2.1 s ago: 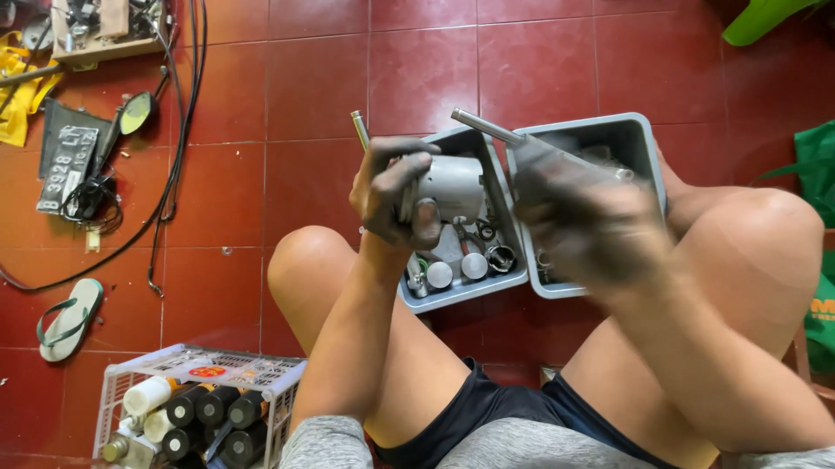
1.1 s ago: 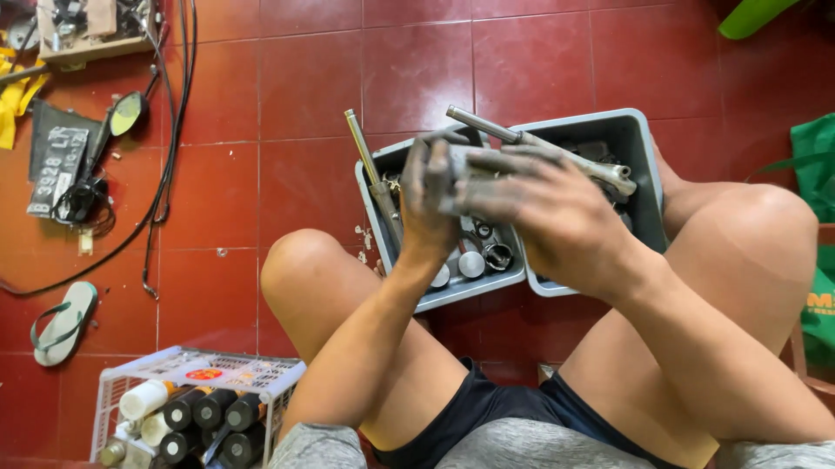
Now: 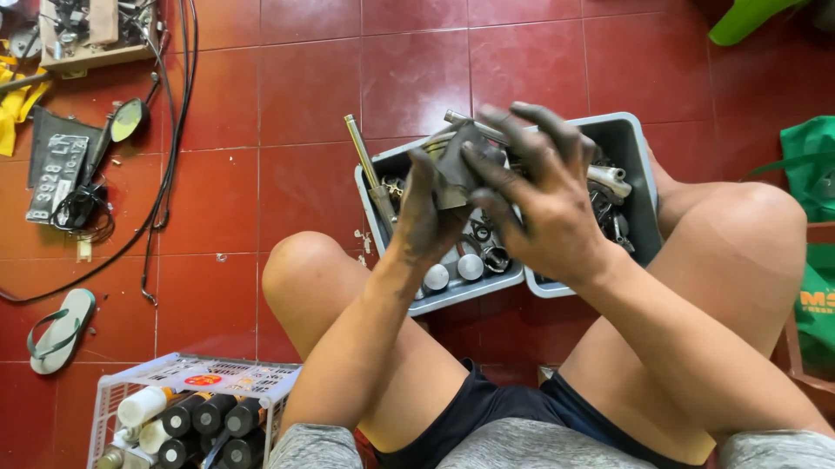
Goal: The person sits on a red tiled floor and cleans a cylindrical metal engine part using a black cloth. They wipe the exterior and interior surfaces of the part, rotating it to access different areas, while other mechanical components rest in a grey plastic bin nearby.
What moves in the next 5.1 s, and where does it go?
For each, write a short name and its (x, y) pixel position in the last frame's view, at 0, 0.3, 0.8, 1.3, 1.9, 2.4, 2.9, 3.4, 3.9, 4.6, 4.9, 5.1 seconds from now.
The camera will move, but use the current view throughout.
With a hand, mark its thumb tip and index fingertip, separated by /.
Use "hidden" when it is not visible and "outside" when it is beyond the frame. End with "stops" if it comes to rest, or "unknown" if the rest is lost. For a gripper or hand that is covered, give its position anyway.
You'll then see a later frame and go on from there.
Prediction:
silver metal piston: (453, 169) (453, 177) (463, 172) (465, 171) (456, 177) (450, 175) (499, 192) (463, 172) (464, 145) (458, 140) (478, 166) (461, 130)
black abrasive cloth: (463, 156) (463, 160) (461, 165) (474, 155) (472, 151) (451, 167) (555, 152) hidden hidden hidden hidden hidden
left hand: (411, 159)/(471, 129) (473, 225)/(470, 129) (502, 211)/(493, 151) (485, 185)/(469, 148) (486, 191)/(465, 146) (515, 209)/(495, 145) (513, 193)/(502, 153) (428, 172)/(452, 140) (431, 130)/(439, 102) (412, 137)/(428, 112) (455, 141)/(482, 127) (426, 117)/(459, 102)
right hand: (465, 194)/(461, 153) (475, 200)/(465, 137) (495, 195)/(475, 168) (469, 195)/(464, 141) (482, 180)/(464, 136) (466, 218)/(450, 172) (547, 170)/(565, 148) (513, 225)/(488, 190) (494, 185)/(471, 160) (490, 195)/(453, 163) (506, 174)/(470, 127) (507, 181)/(461, 142)

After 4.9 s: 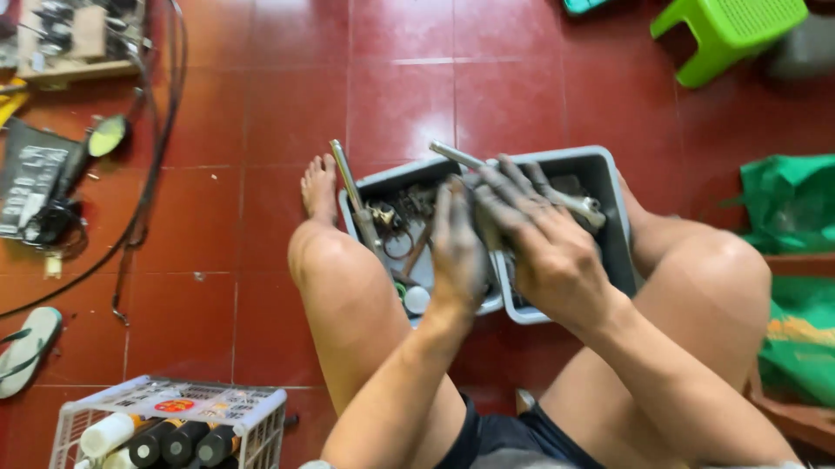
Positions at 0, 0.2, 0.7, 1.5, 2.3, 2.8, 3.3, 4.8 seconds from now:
silver metal piston: (480, 215) (468, 184) (467, 206) (463, 196) (445, 197) (470, 207) (454, 196) (451, 217)
black abrasive cloth: hidden hidden (484, 198) (567, 182) (460, 207) (492, 173) hidden (475, 211)
left hand: (459, 192)/(484, 177) (435, 172)/(465, 157) (430, 183)/(462, 183) (437, 178)/(446, 140) (398, 185)/(420, 165) (444, 192)/(478, 196) (412, 186)/(450, 176) (409, 174)/(438, 167)
right hand: (511, 231)/(479, 188) (512, 237)/(472, 203) (500, 243)/(474, 207) (584, 192)/(570, 171) (445, 302)/(435, 236) (480, 253)/(468, 199) (480, 271)/(466, 224) (485, 254)/(468, 206)

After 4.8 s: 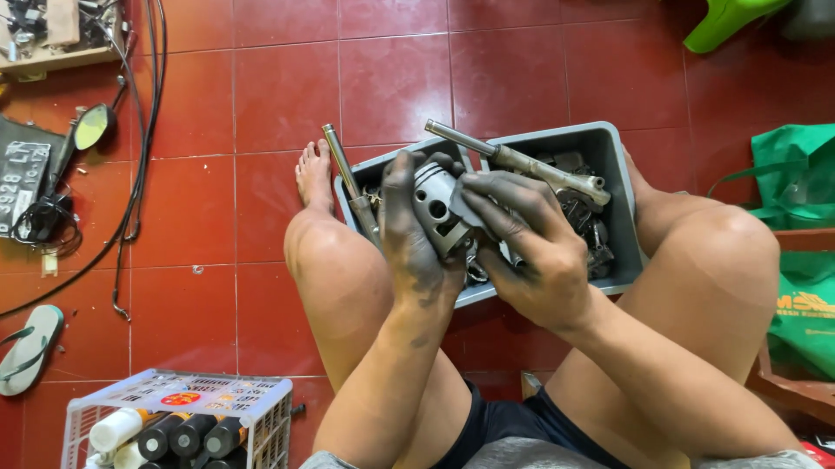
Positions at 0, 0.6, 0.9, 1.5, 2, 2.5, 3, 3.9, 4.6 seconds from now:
silver metal piston: (445, 208) (460, 191) (447, 196) (428, 190) (411, 185) (496, 235) (462, 211) (476, 224) (481, 217)
black abrasive cloth: (470, 202) (492, 191) (469, 192) (444, 190) (424, 196) (450, 192) (478, 188) (485, 209) (494, 211)
left hand: (399, 164)/(430, 156) (429, 174)/(432, 140) (395, 174)/(433, 159) (388, 178)/(421, 162) (356, 174)/(404, 154) (468, 197)/(474, 158) (427, 178)/(437, 152) (438, 174)/(471, 172) (476, 173)/(490, 200)
right hand: (482, 246)/(462, 196) (488, 224)/(487, 179) (492, 224)/(460, 171) (463, 262)/(438, 193) (454, 263)/(428, 210) (486, 250)/(471, 197) (487, 251)/(483, 193) (506, 225)/(497, 210) (501, 224)/(482, 229)

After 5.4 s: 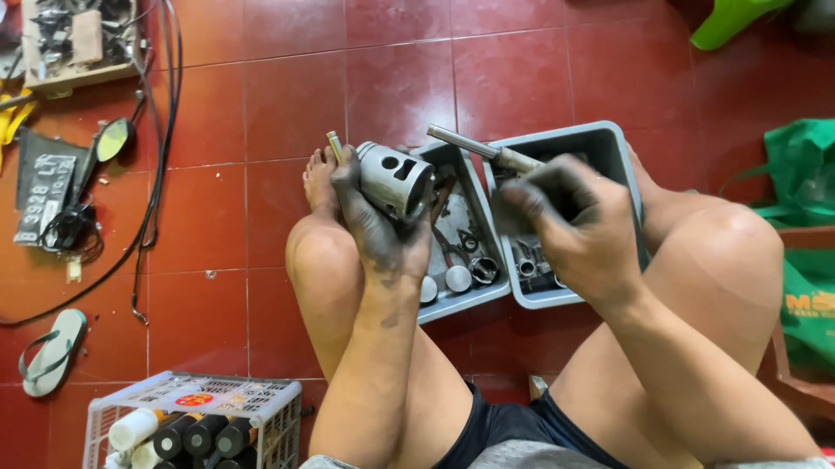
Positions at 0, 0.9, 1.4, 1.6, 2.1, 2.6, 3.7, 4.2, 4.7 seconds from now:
silver metal piston: (394, 181) (466, 200) (479, 206) (485, 210) (489, 189) (443, 198) (448, 199) (435, 208) (437, 207)
black abrasive cloth: (541, 195) (509, 190) (521, 202) (525, 198) (537, 169) (601, 143) (551, 148) (463, 247) (459, 228)
left hand: (341, 151)/(345, 142) (421, 161)/(448, 173) (436, 172)/(473, 172) (450, 178)/(473, 188) (449, 164)/(469, 166) (401, 164)/(445, 165) (411, 167)/(424, 136) (390, 163)/(412, 178) (382, 160)/(404, 174)
right hand: (509, 191)/(511, 202) (491, 194)/(494, 150) (510, 205)/(508, 178) (511, 210)/(517, 184) (537, 162)/(541, 159) (562, 161)/(606, 148) (559, 162)/(577, 151) (458, 252)/(449, 231) (446, 244)/(447, 239)

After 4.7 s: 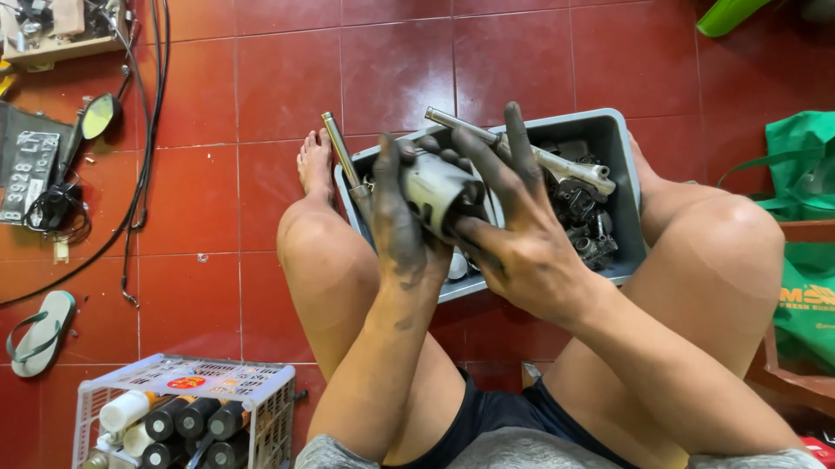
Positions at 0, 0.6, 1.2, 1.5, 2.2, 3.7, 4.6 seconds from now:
silver metal piston: (441, 195) (469, 182) (472, 192) (459, 198) (387, 165) (476, 214) (458, 185)
black abrasive cloth: (463, 218) (547, 193) (537, 182) (509, 210) (598, 158) (530, 198) (623, 128)
left hand: (383, 144)/(406, 160) (467, 174)/(462, 151) (481, 194)/(457, 155) (415, 193)/(437, 162) (374, 153)/(408, 143) (457, 165)/(472, 191) (430, 189)/(456, 150)
right hand: (449, 234)/(450, 228) (499, 216)/(511, 201) (512, 220)/(498, 205) (481, 242)/(486, 214) (520, 209)/(508, 204) (529, 198)/(513, 194) (601, 146)/(619, 124)

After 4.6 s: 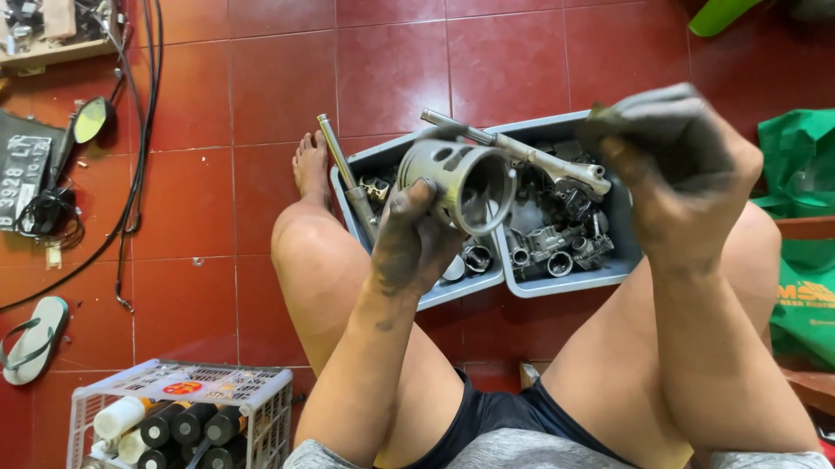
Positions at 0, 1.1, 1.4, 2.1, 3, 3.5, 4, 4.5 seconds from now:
silver metal piston: (457, 185) (464, 202) (465, 206) (417, 199) (427, 234) (479, 237) (471, 252) (481, 260)
black abrasive cloth: (620, 128) (491, 232) (491, 239) (459, 212) (566, 212) (525, 253) (499, 251) (516, 262)
left hand: (429, 189)/(455, 150) (435, 164)/(453, 151) (440, 164)/(458, 155) (375, 178)/(392, 162) (395, 188)/(444, 189) (461, 214)/(473, 218) (432, 221)/(461, 225) (448, 235)/(474, 237)
right hand: (598, 145)/(616, 123) (477, 236)/(471, 224) (475, 234)/(465, 201) (473, 243)/(443, 226) (566, 219)/(581, 202) (524, 261)/(498, 257) (510, 251)/(476, 234) (488, 257)/(488, 258)

